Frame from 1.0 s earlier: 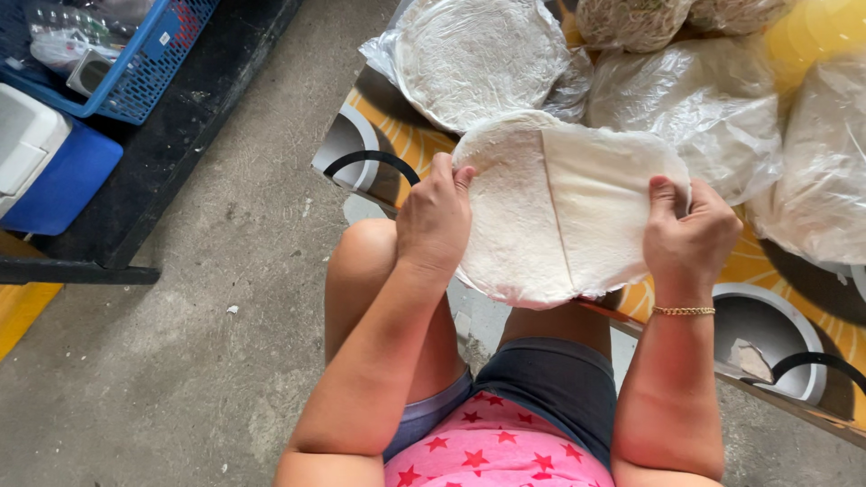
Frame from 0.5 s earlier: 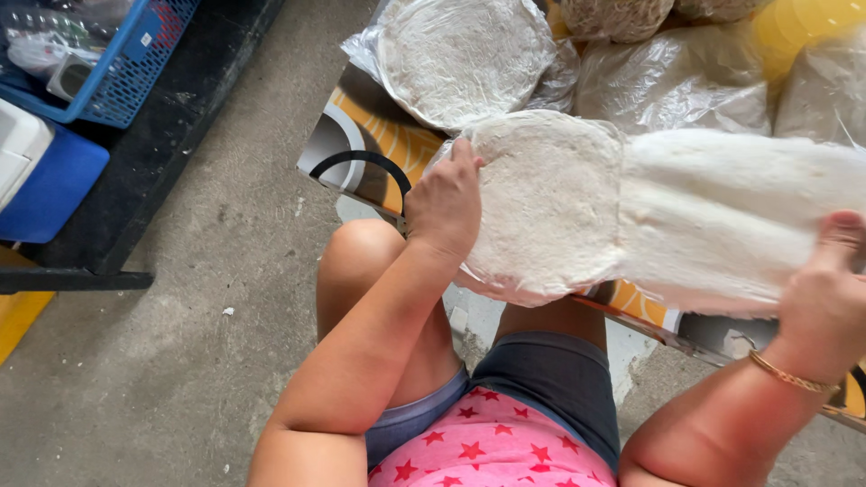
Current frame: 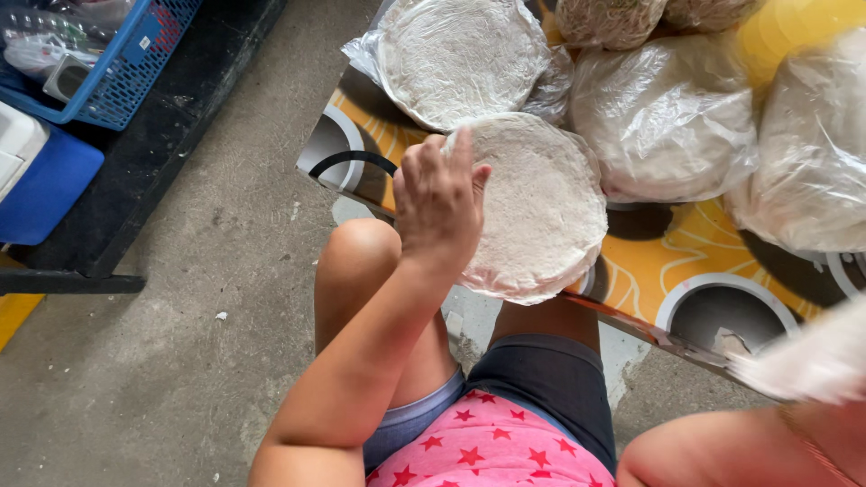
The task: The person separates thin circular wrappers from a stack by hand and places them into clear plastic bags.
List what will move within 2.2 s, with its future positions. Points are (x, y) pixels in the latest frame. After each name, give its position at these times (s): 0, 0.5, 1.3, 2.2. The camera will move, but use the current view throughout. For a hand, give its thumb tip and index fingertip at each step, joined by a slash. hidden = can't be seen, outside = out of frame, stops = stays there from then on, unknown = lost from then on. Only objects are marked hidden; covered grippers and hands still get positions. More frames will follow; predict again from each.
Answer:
thin round white wrapper: (525, 206) (518, 199) (504, 197) (510, 203)
left hand: (490, 170)/(468, 143) (476, 258)/(487, 243) (501, 272)/(502, 240) (485, 261)/(472, 225)

